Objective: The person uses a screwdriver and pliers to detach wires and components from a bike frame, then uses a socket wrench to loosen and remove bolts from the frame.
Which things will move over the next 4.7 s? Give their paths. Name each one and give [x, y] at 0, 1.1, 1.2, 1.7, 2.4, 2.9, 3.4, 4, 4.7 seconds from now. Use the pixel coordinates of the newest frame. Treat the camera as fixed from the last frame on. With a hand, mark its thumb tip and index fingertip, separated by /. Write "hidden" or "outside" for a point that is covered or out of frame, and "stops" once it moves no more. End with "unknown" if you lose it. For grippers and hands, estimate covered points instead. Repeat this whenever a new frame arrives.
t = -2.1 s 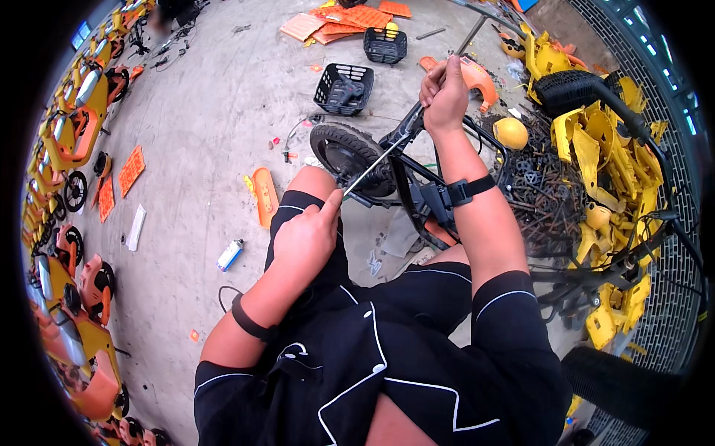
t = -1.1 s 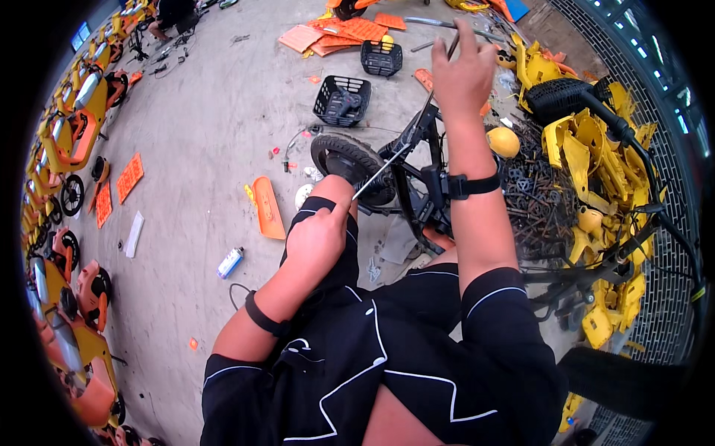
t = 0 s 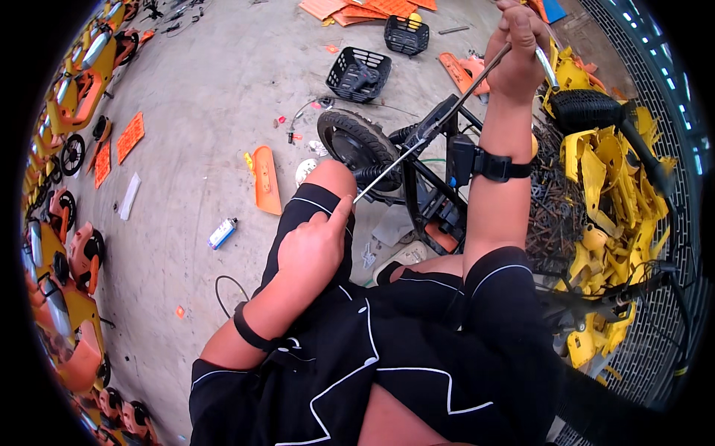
T-handle socket wrench: [480, 78] [472, 66] [478, 68] [473, 72] [466, 67] [466, 81] [486, 84] [484, 72] [472, 63]
left hand: [342, 224]/[347, 201] [345, 228]/[352, 203] [343, 227]/[351, 203] [342, 234]/[351, 207] [345, 227]/[346, 207] [337, 226]/[344, 202] [343, 227]/[349, 204] [348, 234]/[353, 205] [354, 231]/[358, 205]
right hand: [518, 16]/[509, 24] [528, 9]/[505, 6] [536, 11]/[514, 8] [510, 4]/[497, 19] [466, 11]/outside [467, 8]/[484, 23] [549, 30]/[516, 37] [542, 17]/[540, 36] [520, 10]/[502, 1]

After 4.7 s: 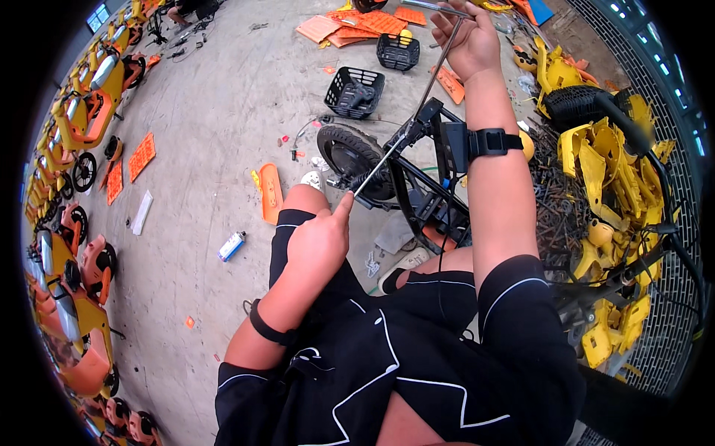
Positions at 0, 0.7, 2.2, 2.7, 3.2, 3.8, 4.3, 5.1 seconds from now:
T-handle socket wrench: [439, 65] [441, 66] [439, 80] [435, 72] [442, 74] [432, 75] [432, 81] [428, 76]
left hand: [344, 221]/[348, 198] [341, 222]/[346, 198] [335, 219]/[341, 195] [337, 219]/[343, 195] [328, 218]/[340, 191] [332, 229]/[345, 196] stops
right hand: [475, 9]/[457, 4] [477, 10]/[472, 6] [447, 22]/[462, 40] [470, 10]/[442, 16] [508, 17]/[478, 34] [488, 7]/[462, 22] [488, 4]/[478, 27] [466, 5]/[452, 18]

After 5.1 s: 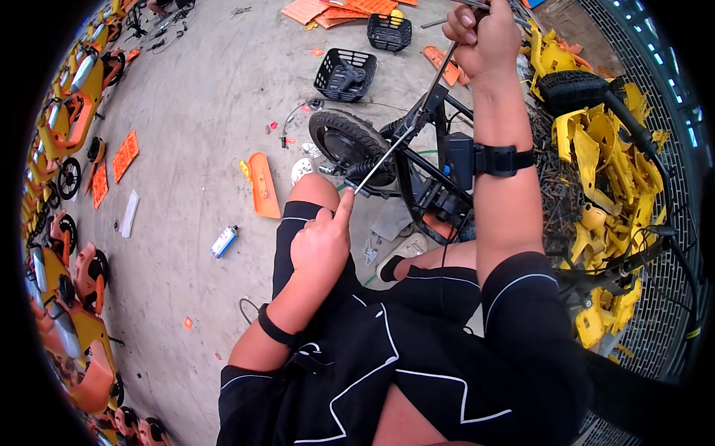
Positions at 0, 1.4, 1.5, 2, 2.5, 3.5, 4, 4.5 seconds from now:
T-handle socket wrench: [445, 64] [445, 76] [449, 75] [464, 61] [468, 57] [451, 52] [449, 72] [462, 63]
right hand: outside/[476, 4] [443, 0]/[454, 14] [453, 4]/[463, 15] [480, 17]/[492, 31] [517, 8]/[481, 8] outside outside/[496, 7] [533, 26]/[519, 31]

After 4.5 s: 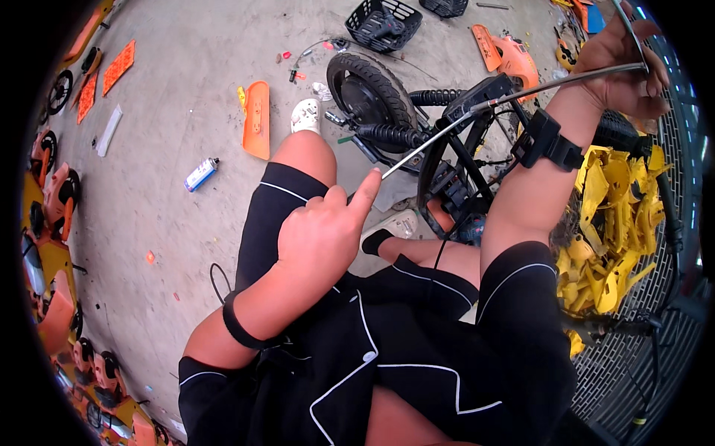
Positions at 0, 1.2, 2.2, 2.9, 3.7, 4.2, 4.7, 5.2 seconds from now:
T-handle socket wrench: [570, 79] [561, 72] [585, 95] [541, 77] [554, 87] [580, 106] [591, 104] [582, 85]
left hand: [350, 209]/[374, 172] [360, 190]/[372, 163] [352, 197]/[359, 170] [355, 187]/[363, 161] [355, 189]/[364, 161] [355, 193]/[363, 167] [358, 199]/[363, 170] [360, 194]/[369, 168]
right hand: [661, 98]/[651, 95] [625, 38]/[630, 36] [645, 62]/[611, 41] [603, 55]/[611, 103] [584, 21]/[601, 24] [612, 23]/[617, 49] [602, 32]/[621, 64] [608, 20]/[618, 44]

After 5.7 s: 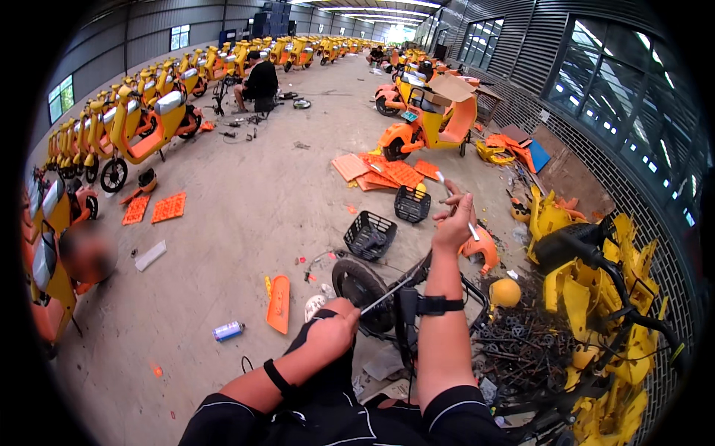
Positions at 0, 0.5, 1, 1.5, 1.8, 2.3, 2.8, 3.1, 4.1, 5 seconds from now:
T-handle socket wrench: [438, 243] [452, 231] [444, 235] [443, 224] [438, 234] [439, 232] [449, 228] [443, 226] [434, 239] [443, 234]
right hand: [471, 195]/[448, 197] [489, 192]/[477, 198] [473, 193]/[464, 192] [459, 192]/[457, 185] [442, 189]/[451, 195] [442, 186]/[452, 196] [459, 205]/[461, 208] [444, 200]/[442, 195] [440, 188]/[444, 184] [422, 193]/[439, 201]

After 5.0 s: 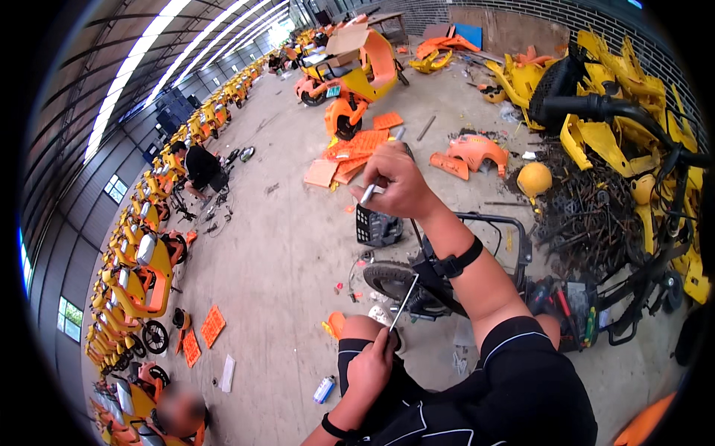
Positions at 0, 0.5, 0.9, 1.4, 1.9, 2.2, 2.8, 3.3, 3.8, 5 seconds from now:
T-handle socket wrench: [409, 216] [389, 203] [408, 216] [405, 208] [410, 216] [411, 225] [405, 215] [401, 199] [421, 211] [421, 200]
right hand: [354, 192]/[377, 186] [359, 165]/[373, 174] [420, 151]/[433, 185] [405, 128]/[423, 108] [377, 172]/[380, 158] [374, 171]/[386, 173] [371, 171]/[388, 172] [377, 160]/[392, 169] [401, 145]/[393, 152] [437, 134]/[455, 132]

